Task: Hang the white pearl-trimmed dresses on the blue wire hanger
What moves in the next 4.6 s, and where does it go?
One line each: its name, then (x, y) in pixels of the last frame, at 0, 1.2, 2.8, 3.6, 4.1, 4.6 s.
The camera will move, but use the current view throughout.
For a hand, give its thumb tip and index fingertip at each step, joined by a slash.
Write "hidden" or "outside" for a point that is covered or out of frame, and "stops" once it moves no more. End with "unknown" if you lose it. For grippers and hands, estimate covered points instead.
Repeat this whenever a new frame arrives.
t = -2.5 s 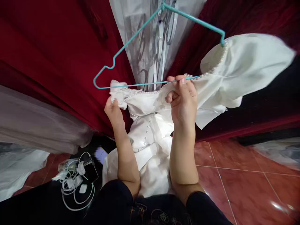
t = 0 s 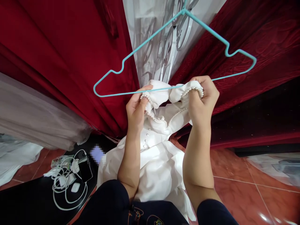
white pearl-trimmed dress: (153, 139) (154, 136) (152, 134) (151, 134) (149, 132) (152, 135)
blue wire hanger: (171, 88) (179, 87) (161, 90) (166, 92) (166, 87) (160, 88)
left hand: (147, 94)/(149, 92) (148, 82)/(154, 84) (152, 88)/(144, 91) (130, 81)/(117, 74) (87, 61)/(88, 66) (135, 95)/(128, 95)
right hand: (190, 91)/(188, 89) (187, 93)/(186, 92) (232, 68)/(219, 66) (192, 91)/(181, 94) (188, 84)/(179, 91) (187, 84)/(177, 90)

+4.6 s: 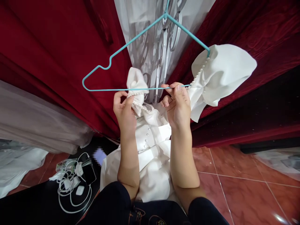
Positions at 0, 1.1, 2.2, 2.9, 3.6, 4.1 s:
blue wire hanger: (155, 89) (150, 92) (156, 89) (158, 89) (173, 87) (175, 88)
left hand: (131, 96)/(125, 97) (137, 93)/(140, 94) (129, 88)/(140, 95) (121, 98)/(119, 94) (105, 43)/(111, 47) (140, 78)/(153, 90)

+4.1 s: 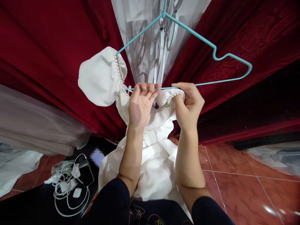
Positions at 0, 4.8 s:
blue wire hanger: (172, 88) (160, 87)
left hand: (138, 78)/(151, 90) (134, 79)/(137, 89)

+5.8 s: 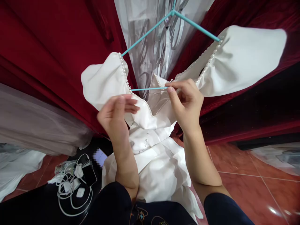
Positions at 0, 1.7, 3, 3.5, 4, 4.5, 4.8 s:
white pearl-trimmed dress: (151, 134) (148, 133) (150, 136) (149, 140) (152, 136) (151, 139) (151, 141)
blue wire hanger: (164, 88) (158, 89) (159, 90) (163, 90) (176, 89) (174, 88) (173, 89)
left hand: (124, 94)/(132, 97) (126, 89)/(133, 94) (124, 91)/(131, 94) (125, 97)/(128, 95) (83, 83)/(83, 86) (83, 62)/(74, 57) (114, 48)/(118, 54)
right hand: (169, 89)/(165, 89) (191, 74)/(225, 45) (211, 100)/(222, 95) (175, 86)/(175, 88) (179, 87)/(178, 88) (175, 88)/(176, 89) (175, 87)/(175, 90)

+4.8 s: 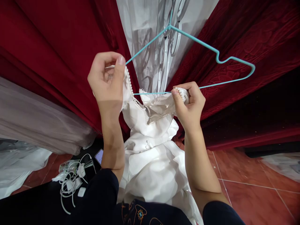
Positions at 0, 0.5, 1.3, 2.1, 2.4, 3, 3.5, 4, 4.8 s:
white pearl-trimmed dress: (150, 141) (158, 137) (154, 136) (151, 135) (151, 136) (152, 136) (151, 134) (151, 138) (151, 137)
blue wire hanger: (172, 92) (169, 92) (155, 95) (156, 95) (159, 95) (164, 93) (163, 89) (157, 90) (150, 93)
left hand: (117, 57)/(120, 62) (148, 87)/(158, 85) (134, 81)/(141, 93) (135, 84)/(142, 93) (138, 87)/(145, 93) (133, 91)/(114, 79) (84, 71)/(93, 63) (132, 95)/(133, 92) (129, 92)/(134, 94)
right hand: (174, 91)/(174, 93) (174, 90)/(173, 94) (244, 81)/(235, 88) (179, 99)/(172, 109) (192, 88)/(181, 92) (197, 88)/(186, 94) (200, 83)/(188, 88) (195, 82)/(182, 88) (211, 82)/(211, 87)

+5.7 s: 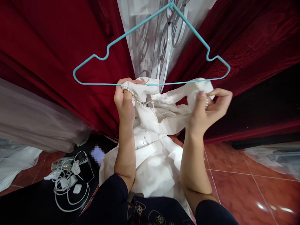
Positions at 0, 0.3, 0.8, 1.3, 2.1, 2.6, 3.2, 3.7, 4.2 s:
blue wire hanger: (154, 84) (163, 85) (172, 85) (179, 85) (178, 85) (180, 85) (178, 85) (170, 84) (165, 86)
left hand: (127, 81)/(132, 85) (133, 86)/(137, 86) (79, 84)/(79, 68) (102, 63)/(99, 14) (119, 77)/(114, 70) (120, 50)/(121, 62) (161, 85)/(169, 87) (150, 86)/(161, 88) (148, 87)/(157, 89)
right hand: (204, 90)/(203, 96) (176, 82)/(168, 87) (177, 85)/(173, 90) (177, 85)/(172, 90) (176, 84)/(172, 91) (176, 84)/(172, 90) (174, 89)/(171, 86) (243, 83)/(270, 82) unknown

